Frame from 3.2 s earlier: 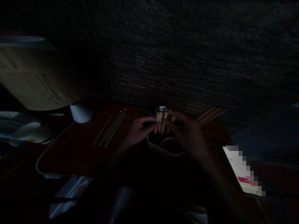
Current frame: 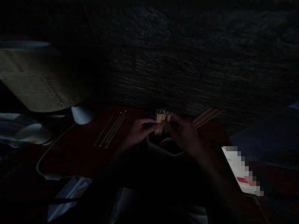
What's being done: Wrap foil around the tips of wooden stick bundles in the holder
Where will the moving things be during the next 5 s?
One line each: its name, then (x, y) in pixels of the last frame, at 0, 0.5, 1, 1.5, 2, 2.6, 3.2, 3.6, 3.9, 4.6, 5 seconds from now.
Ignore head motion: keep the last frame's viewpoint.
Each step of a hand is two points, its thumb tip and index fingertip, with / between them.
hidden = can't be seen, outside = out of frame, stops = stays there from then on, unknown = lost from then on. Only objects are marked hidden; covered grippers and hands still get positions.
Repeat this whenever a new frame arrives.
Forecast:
right hand: (164, 122)/(161, 116) (163, 123)/(161, 116) (163, 123)/(162, 114) (166, 124)/(163, 117) (168, 122)/(164, 117) (171, 120)/(168, 114) (166, 122)/(162, 116) (166, 123)/(161, 116) (169, 121)/(164, 114) (166, 123)/(161, 117) (165, 123)/(161, 119)

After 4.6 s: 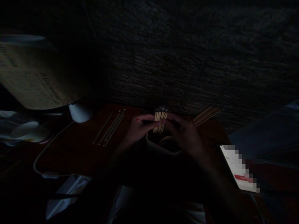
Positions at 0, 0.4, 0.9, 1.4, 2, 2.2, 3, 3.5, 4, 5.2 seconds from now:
right hand: (165, 122)/(160, 115) (165, 121)/(160, 117) (164, 120)/(162, 118) (164, 120)/(160, 121) (165, 121)/(162, 123) (165, 120)/(160, 120) (165, 122)/(160, 119) (174, 117)/(166, 115) (176, 115)/(168, 104) (170, 119)/(164, 112)

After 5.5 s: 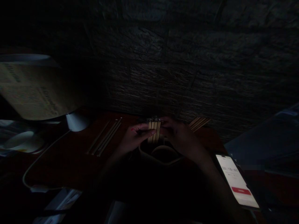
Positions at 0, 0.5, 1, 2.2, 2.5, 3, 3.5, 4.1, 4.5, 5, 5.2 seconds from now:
right hand: (162, 129)/(156, 123) (160, 130)/(155, 126) (160, 129)/(155, 127) (157, 129)/(155, 131) (160, 130)/(154, 128) (160, 129)/(153, 125) (161, 129)/(152, 122) (160, 129)/(152, 121) (159, 128)/(153, 125) (159, 128)/(155, 128) (159, 128)/(154, 128)

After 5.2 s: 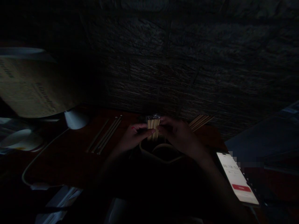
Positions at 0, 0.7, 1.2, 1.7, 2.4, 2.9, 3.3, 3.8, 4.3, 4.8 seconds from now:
left hand: (155, 130)/(156, 127) (156, 132)/(157, 124) (150, 124)/(150, 120) (151, 124)/(153, 121) (151, 124)/(150, 121) (151, 125)/(149, 121) (151, 124)/(150, 120) (150, 127)/(148, 123) (151, 130)/(150, 125) (152, 130)/(151, 126)
right hand: (160, 126)/(155, 126) (158, 128)/(154, 125) (157, 128)/(152, 120) (156, 126)/(149, 122) (155, 126)/(150, 124) (157, 125)/(152, 123) (157, 125)/(153, 120) (155, 127)/(152, 125) stops

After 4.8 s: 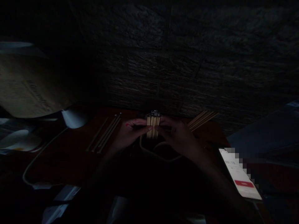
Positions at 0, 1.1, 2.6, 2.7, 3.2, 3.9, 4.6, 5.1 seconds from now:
left hand: (153, 128)/(151, 124) (151, 130)/(152, 125) (152, 128)/(154, 126) (152, 129)/(154, 127) (152, 129)/(153, 127) (152, 129)/(154, 128) (153, 129)/(154, 127) (153, 129)/(153, 130)
right hand: (157, 127)/(151, 124) (153, 127)/(153, 115) (154, 123)/(153, 117) (154, 123)/(153, 117) (157, 126)/(154, 120) (160, 124)/(157, 119) (159, 124)/(156, 121) (159, 126)/(158, 118)

